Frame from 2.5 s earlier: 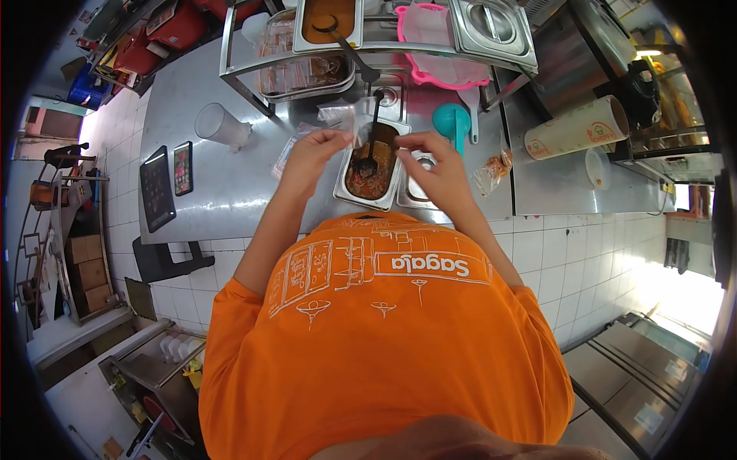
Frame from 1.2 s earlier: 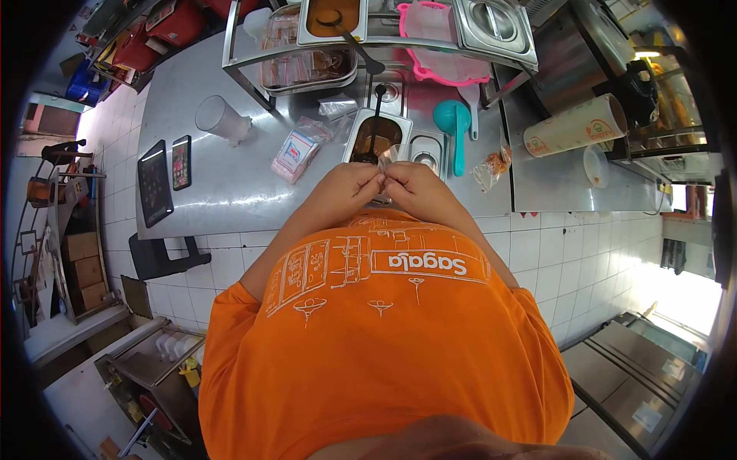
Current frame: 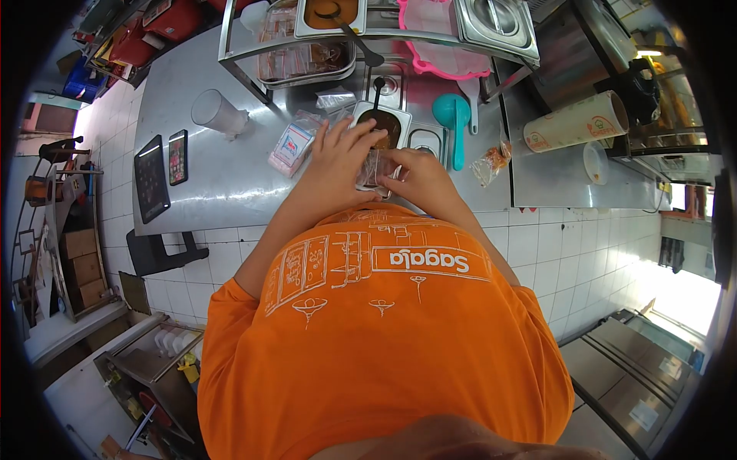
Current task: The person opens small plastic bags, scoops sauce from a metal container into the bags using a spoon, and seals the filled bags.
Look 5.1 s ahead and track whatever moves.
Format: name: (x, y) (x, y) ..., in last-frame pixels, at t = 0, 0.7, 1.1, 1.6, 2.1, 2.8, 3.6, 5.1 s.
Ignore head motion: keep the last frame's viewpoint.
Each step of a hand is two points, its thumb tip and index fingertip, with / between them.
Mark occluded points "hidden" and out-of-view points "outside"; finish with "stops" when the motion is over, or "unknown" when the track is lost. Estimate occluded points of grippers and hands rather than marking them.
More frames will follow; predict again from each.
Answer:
small clear plastic bag: (373, 170) (331, 170) (318, 172) (317, 169) (331, 196) (332, 196) (336, 195) (309, 182)
black long-handled spoon: (375, 106) (368, 123) (356, 139) (379, 144) (371, 152) (393, 140) (387, 155) (415, 146)
rectangular metal container of chunky sauce: (379, 136) (379, 136) (379, 136) (379, 136) (367, 148) stops
left hand: (378, 187)/(381, 139) (348, 179)/(341, 145) (323, 171)/(324, 147) (318, 161)/(322, 140) (328, 169)/(338, 168) (330, 170)/(342, 170) (333, 172)/(342, 171) (314, 172)/(314, 159)
right hand: (384, 179)/(382, 159) (385, 89)/(395, 87) (385, 152)/(377, 142) (408, 181)/(394, 171) (387, 160)/(385, 158) (432, 121)/(425, 128) (425, 145)/(416, 149) (465, 137)/(454, 137)

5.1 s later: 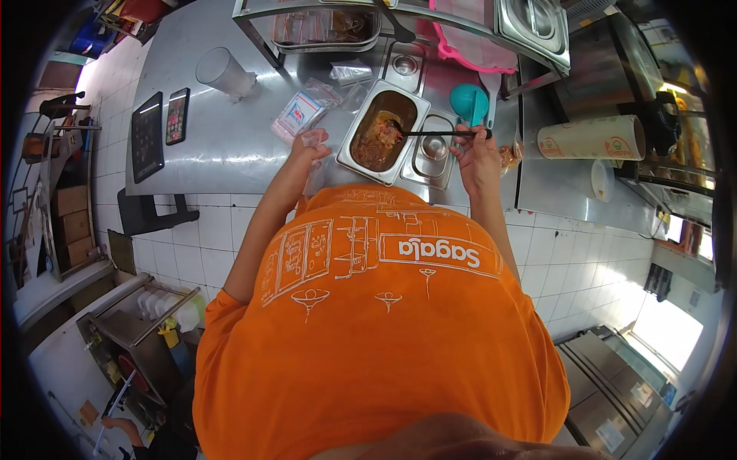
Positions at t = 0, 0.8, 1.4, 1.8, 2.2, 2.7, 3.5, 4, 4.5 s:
small clear plastic bag: (313, 155) (312, 156) (310, 153) (310, 152) (310, 152) (329, 139) (377, 129) (384, 133) (377, 116)
black long-handled spoon: (435, 133) (413, 144) (426, 141) (428, 135) (428, 131) (450, 121) (448, 109) (445, 93) (426, 116)
left hand: (321, 145)/(322, 131) (315, 147)/(321, 131) (316, 155)/(311, 123) (313, 149)/(316, 124) (312, 149)/(318, 125) (343, 147)/(332, 117) (383, 148)/(378, 102) (391, 150)/(383, 109) (390, 131)/(377, 81)
right hand: (483, 131)/(471, 130) (456, 149)/(448, 148) (475, 145)/(465, 147) (482, 135)/(470, 139) (482, 134)/(471, 135) (517, 118)/(500, 120) (513, 76)/(502, 85) (503, 49)/(483, 63) (457, 102)/(442, 105)

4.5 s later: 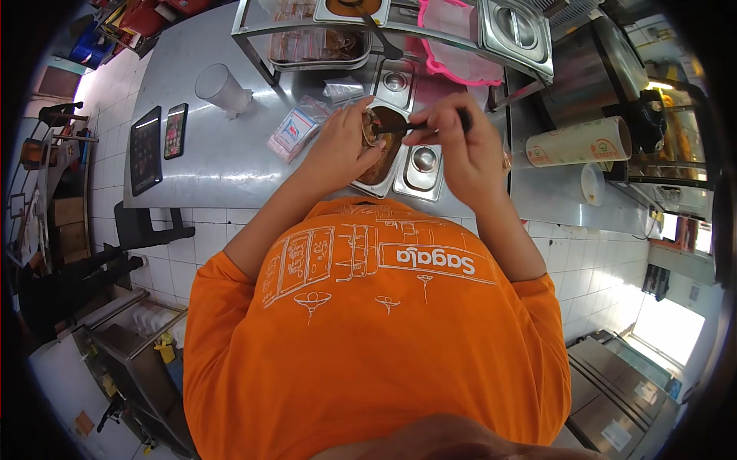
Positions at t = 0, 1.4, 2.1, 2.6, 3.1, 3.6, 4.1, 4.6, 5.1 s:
small clear plastic bag: (368, 130) (366, 121) (368, 117) (366, 112) (344, 112) (371, 136) (382, 115) (391, 121) (390, 121)
black long-handled spoon: (412, 127) (430, 122) (447, 100) (463, 90) (409, 100) stops
left hand: (381, 144)/(368, 97) (388, 129)/(377, 104) (391, 127)/(375, 98) (384, 124)/(370, 96) (333, 119)/(375, 64) (357, 131)/(409, 92) (365, 97)/(377, 89) (379, 110)/(393, 103) (366, 99)/(382, 94)
right hand: (440, 113)/(428, 117) (480, 129)/(482, 109) (535, 106)/(521, 93) (565, 108)/(538, 96) (415, 122)/(425, 97) (405, 112)/(402, 110) (411, 108)/(417, 104) (420, 105)/(426, 103) (414, 108)/(420, 105)

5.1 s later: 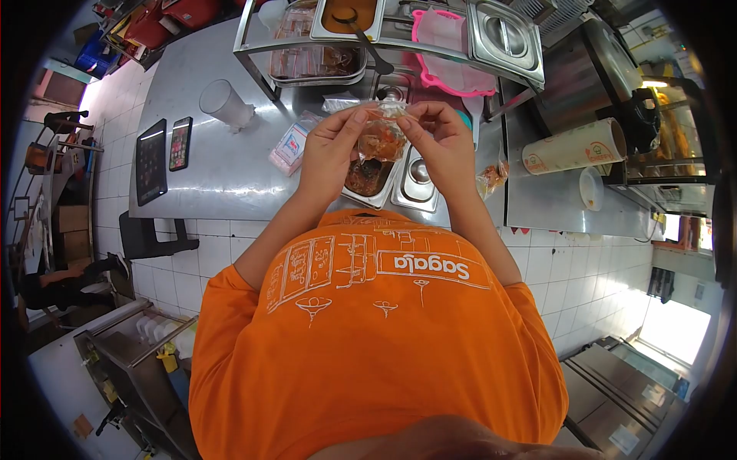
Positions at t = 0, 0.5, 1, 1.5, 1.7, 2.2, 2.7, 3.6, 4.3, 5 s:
small clear plastic bag: (381, 133) (384, 141) (383, 137) (384, 146) (386, 152) (395, 149) (416, 168) (478, 166) stops
small clear plastic bag: hidden hidden hidden hidden hidden hidden hidden hidden (379, 141) (392, 151)
left hand: (358, 114)/(374, 108) (378, 125)/(390, 118) (367, 118)/(381, 118) (384, 139)/(388, 131) (386, 145)/(389, 139) (383, 143)/(385, 135) (396, 161)/(396, 156) (331, 129)/(328, 132) (382, 162)/(378, 161) (384, 167)/(383, 164)
right hand: (404, 121)/(410, 117) (394, 132)/(407, 131) (409, 117)/(418, 116) (400, 139)/(402, 134) (400, 147)/(401, 142) (420, 150)/(422, 148) (435, 164)/(438, 163) (466, 174)/(469, 169) (380, 157)/(382, 151) (388, 171)/(394, 169)

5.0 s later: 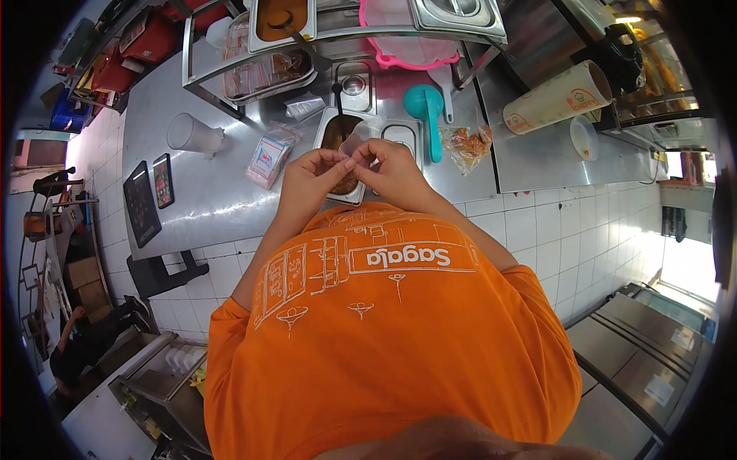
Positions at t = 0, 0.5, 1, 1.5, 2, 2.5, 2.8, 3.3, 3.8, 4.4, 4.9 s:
small clear plastic bag: (351, 146) (356, 148) (348, 150) (338, 152) (336, 150) (333, 176) (297, 181) (289, 190) (306, 212) (307, 213) (301, 209)
black long-handled spoon: (340, 116) (340, 116) (340, 116) (340, 116) (340, 116) (340, 116) (331, 136) (310, 157) (312, 182) (352, 167) (353, 158)
rectangular metal container of chunky sauce: (342, 152) (342, 152) (342, 152) (342, 152) (342, 152) (342, 152) (342, 152) (342, 152) (334, 158) stops
left hand: (347, 164)/(346, 160) (345, 168)/(343, 171) (339, 165)/(332, 168) (342, 168)/(337, 160) (300, 147)/(302, 144) (343, 192)/(338, 149) (301, 179)/(303, 147) (283, 179)/(295, 162) (292, 186)/(305, 179) (296, 185)/(315, 188) (287, 183)/(306, 182)
right hand: (350, 168)/(358, 163) (350, 173)/(359, 172) (358, 160)/(365, 158) (354, 164)/(344, 154) (361, 165)/(360, 145) (339, 169)/(344, 164) (336, 103)/(353, 90) (350, 163)/(344, 155) (349, 189)/(344, 181) (401, 139)/(391, 144) (413, 140)/(410, 141)

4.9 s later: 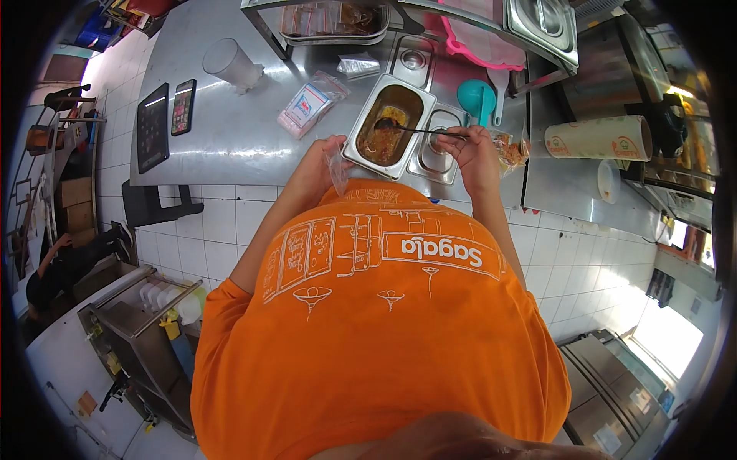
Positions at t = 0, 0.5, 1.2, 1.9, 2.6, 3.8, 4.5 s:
small clear plastic bag: (337, 168) (344, 170) (341, 170) (329, 160) (357, 121) (421, 63) (412, 49)
black long-handled spoon: (420, 131) (412, 128) (403, 144) (427, 136) (468, 122) (493, 112) (503, 99)
left hand: (332, 137)/(348, 141) (338, 137)/(353, 143) (334, 139)/(355, 144) (315, 132)/(331, 129) (375, 135)/(360, 97) (425, 79)/(414, 30) (427, 64)/outside
right hand: (470, 132)/(466, 132) (418, 140)/(419, 131) (437, 124)/(420, 137) (482, 132)/(466, 136) (551, 151)/(524, 145) (518, 150)/(508, 146) (522, 181)/(515, 162)

